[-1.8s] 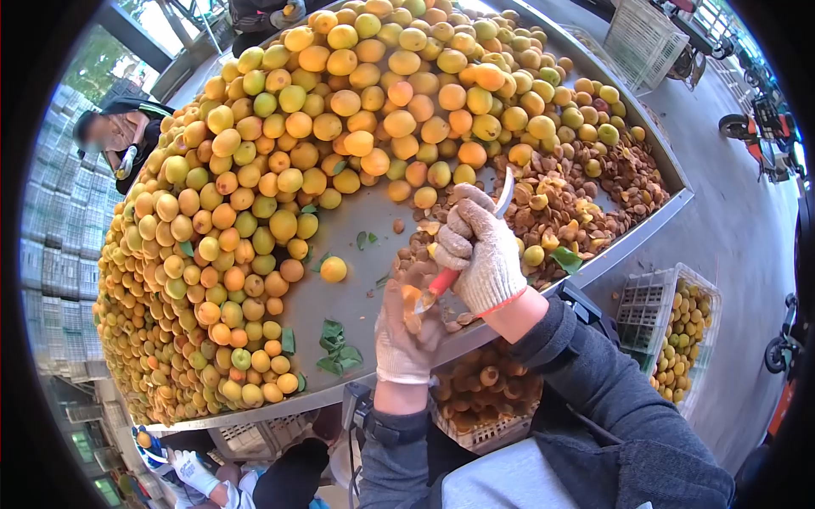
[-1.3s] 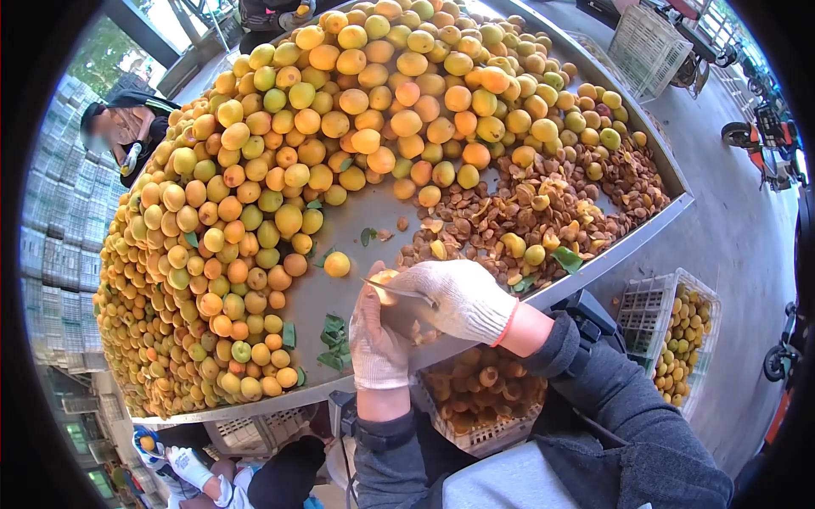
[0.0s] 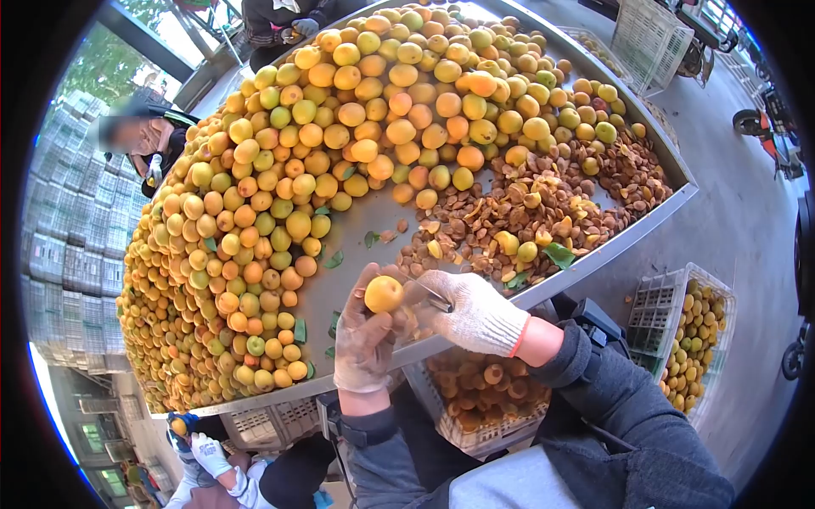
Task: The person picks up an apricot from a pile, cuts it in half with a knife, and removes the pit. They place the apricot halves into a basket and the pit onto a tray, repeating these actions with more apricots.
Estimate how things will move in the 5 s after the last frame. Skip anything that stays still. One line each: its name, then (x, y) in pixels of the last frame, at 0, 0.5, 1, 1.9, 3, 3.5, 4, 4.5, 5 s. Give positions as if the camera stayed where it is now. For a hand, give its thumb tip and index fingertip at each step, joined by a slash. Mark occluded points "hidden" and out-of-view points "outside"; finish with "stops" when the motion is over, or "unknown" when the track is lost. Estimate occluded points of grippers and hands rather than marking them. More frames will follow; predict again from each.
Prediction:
red-handled curved knife: (446, 304) (430, 344) (435, 337) (432, 331) (428, 325) (421, 326) (423, 334) (429, 340) (429, 338)
yellow apricot: (383, 295) (365, 326) (382, 323) (388, 320) (380, 314) (369, 306) (386, 324) (384, 318) (398, 326)
left hand: (376, 307)/(371, 268) (343, 335)/(378, 295) (374, 327)/(392, 293) (398, 324)/(397, 288) (406, 322)/(390, 284) (350, 306)/(386, 281) (425, 334)/(405, 297) (385, 316)/(384, 287) (427, 339)/(410, 298)
right hand: (423, 312)/(416, 296) (414, 359)/(401, 353) (416, 356)/(401, 341) (413, 335)/(402, 320) (413, 333)/(405, 319) (412, 335)/(403, 325) (413, 370)/(409, 368) (422, 343)/(410, 329) (412, 372)/(410, 368)

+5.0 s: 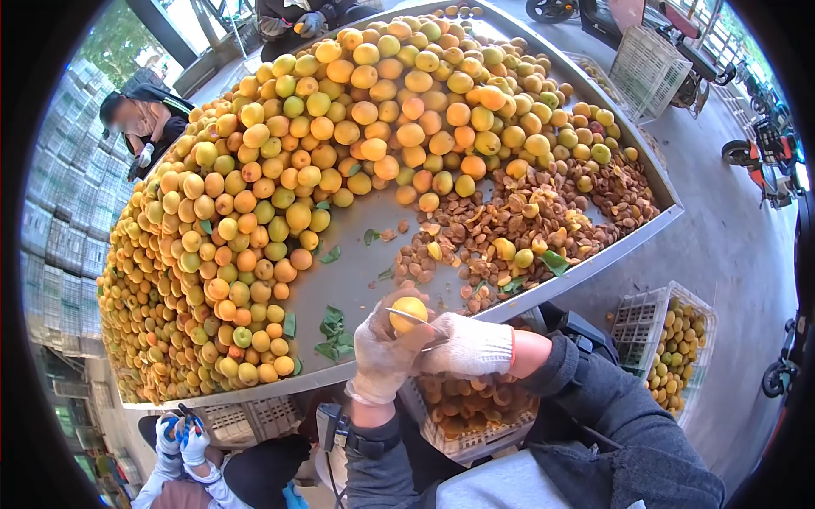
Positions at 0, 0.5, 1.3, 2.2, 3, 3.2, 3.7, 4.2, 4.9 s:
red-handled curved knife: (436, 331) (437, 327) (427, 335) (443, 317) (493, 260) (526, 247) (536, 244) (499, 226) (486, 239)
yellow apricot: (407, 316) (384, 309) (381, 314) (340, 304) (389, 312) (423, 312) (448, 309) (444, 317) (434, 312)
left hand: (434, 331)/(415, 292) (405, 319)/(378, 282) (339, 304)/(391, 298) (353, 305)/(342, 283) (358, 299)/(397, 282) (398, 289)/(433, 291) (432, 284)/(456, 292) (432, 285)/(452, 305) (411, 280)/(437, 279)
right hand: (418, 364)/(413, 361) (423, 342)/(412, 338) (423, 344)/(407, 331) (430, 342)/(424, 347) (463, 286)/(449, 277) (490, 233)/(480, 215) (490, 236)/(487, 214) (476, 208)/(471, 193) (474, 210)/(471, 194)

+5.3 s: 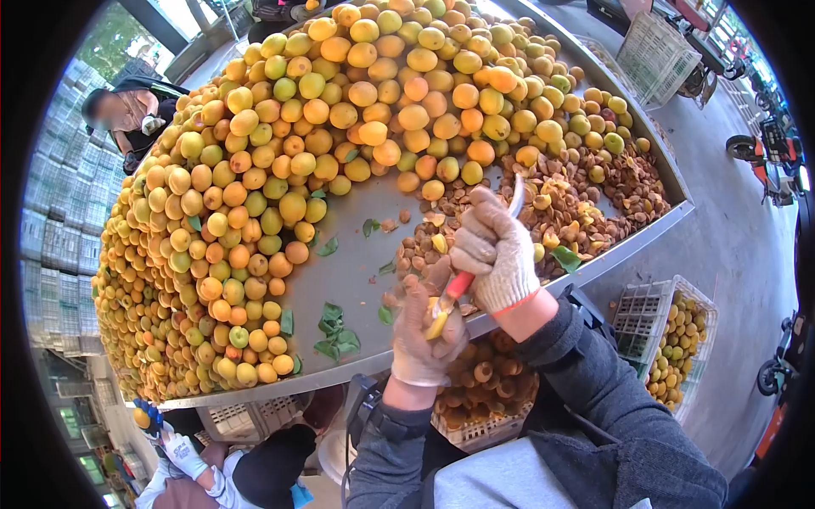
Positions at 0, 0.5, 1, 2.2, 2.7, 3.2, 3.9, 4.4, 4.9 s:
red-handled curved knife: (489, 246) (453, 291) (459, 314) (449, 310) (566, 209) (554, 210) (445, 325) (435, 334) (437, 337)
yellow apricot: (437, 319) (405, 295) (433, 309) (415, 286) hidden hidden hidden hidden hidden
small orange apricot: (407, 182) (407, 182) (407, 182) (407, 182) (407, 182) (405, 195) (391, 299) (390, 311) (403, 316)
left hand: (407, 284)/(447, 265) (400, 306)/(380, 259) (450, 322)/(431, 275) (394, 290)/(414, 269) (446, 267)/(436, 232) (407, 199)/(393, 185) (371, 306)/(385, 270) (371, 315)/(388, 285) (412, 325)/(397, 288)
right hand: (481, 206)/(478, 193) (423, 301)/(421, 300) (438, 300)/(424, 296) (435, 311)/(426, 295) (566, 159)/(551, 155) (532, 203)/(515, 200) (429, 344)/(420, 334) (423, 350)/(402, 321) (426, 338)/(410, 321)

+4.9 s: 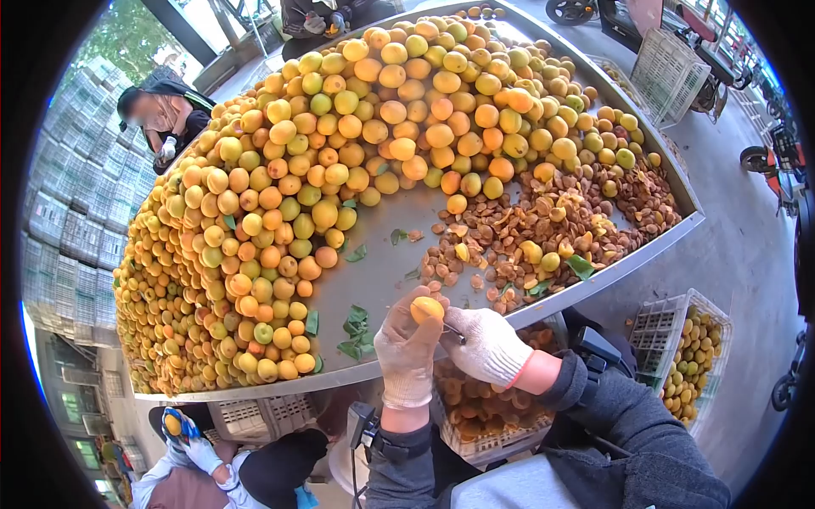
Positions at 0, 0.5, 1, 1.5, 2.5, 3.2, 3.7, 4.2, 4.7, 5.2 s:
red-handled curved knife: (457, 335) (463, 328) (482, 287) (480, 311) (524, 212) (484, 236) (476, 272) (508, 251) (576, 201) (516, 243)
small orange apricot: (427, 310) (409, 305) (409, 302) (409, 299) hidden (415, 270) (441, 290) (428, 293) hidden hidden
small yellow-orange apricot: (456, 204) (456, 204) (456, 204) (456, 204) (456, 204) (456, 204) (456, 204) (456, 204) (458, 203) (445, 242)
left hand: (435, 317)/(422, 286) (426, 316)/(408, 281) (454, 321)/(450, 294) (383, 294)/(402, 275) (453, 280)/(460, 268) (410, 270)/(402, 250) (450, 302)/(435, 269) (426, 293)/(425, 268) (463, 196)/(449, 188) (441, 242)/(444, 221)
right hand: (446, 335)/(432, 319) (454, 350)/(446, 350) (453, 313)/(451, 291) (478, 343)/(465, 342) (485, 218)/(478, 199) (453, 250)/(449, 246) (452, 280)/(450, 295) (485, 262)/(484, 273) (549, 188)/(549, 195) (495, 257)/(490, 253)

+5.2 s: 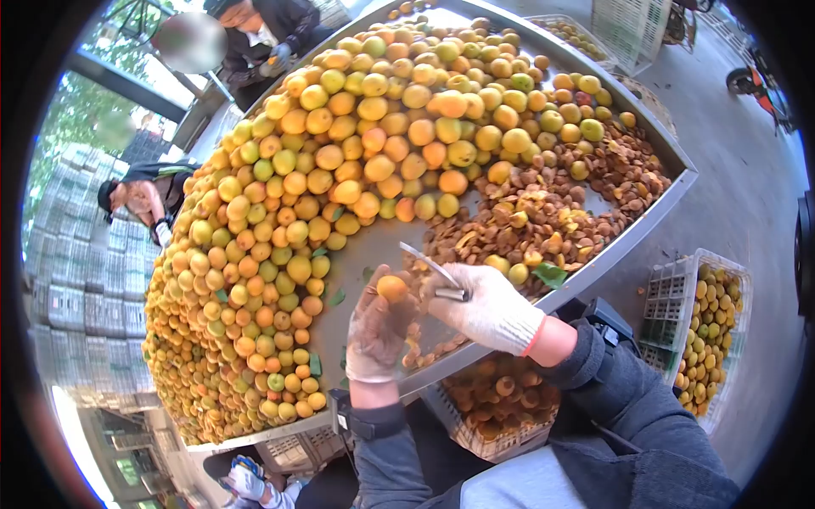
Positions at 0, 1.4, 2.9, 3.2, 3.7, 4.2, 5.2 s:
red-handled curved knife: (453, 284) (431, 352) (443, 337) (478, 291) (477, 318) (454, 276) (398, 331)
small yellow-orange apricot: (392, 289) (404, 348) (387, 351) (408, 350) (434, 342) (416, 340) (381, 334)
left hand: (379, 298)/(386, 269) (421, 358)/(394, 333) (369, 351)/(386, 328) (382, 343)/(408, 326) (418, 333)/(431, 321) (399, 322)/(421, 312) (372, 328)/(379, 307)
right hand: (430, 305)/(428, 299) (426, 367)/(414, 352) (428, 369)/(422, 362) (441, 307)/(430, 290) (421, 313)/(413, 293) (429, 255)/(427, 241) (395, 335)/(377, 329)

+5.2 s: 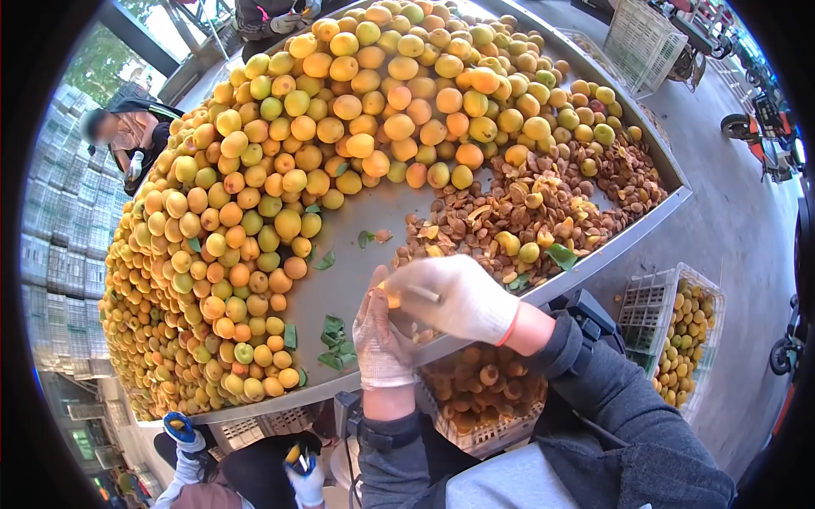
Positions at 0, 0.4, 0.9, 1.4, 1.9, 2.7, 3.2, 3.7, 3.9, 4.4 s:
red-handled curved knife: (418, 293) (424, 300) (426, 244) (427, 191) (457, 314) (450, 328) (448, 335) stops
yellow-green apricot: (438, 176) (438, 176) (438, 176) (410, 215) (396, 299) (410, 307) (415, 311) (398, 315) (396, 314) (409, 312)
left hand: (379, 291)/(382, 271) (404, 303)/(399, 286) (406, 323)/(410, 299) (390, 301)/(395, 281) (383, 311)/(398, 280) (400, 318)/(411, 295) (428, 333)/(399, 290) (409, 333)/(389, 296) (377, 329)/(391, 294) (411, 323)/(400, 292)
right hand: (413, 297)/(394, 288) (413, 304)/(406, 294) (456, 172)/(467, 163) (410, 231)/(408, 202) (437, 330)/(429, 322) (438, 335)/(425, 322) (434, 339)/(420, 327) (430, 345)/(414, 336) (427, 347)/(411, 338) (427, 339)/(415, 325)

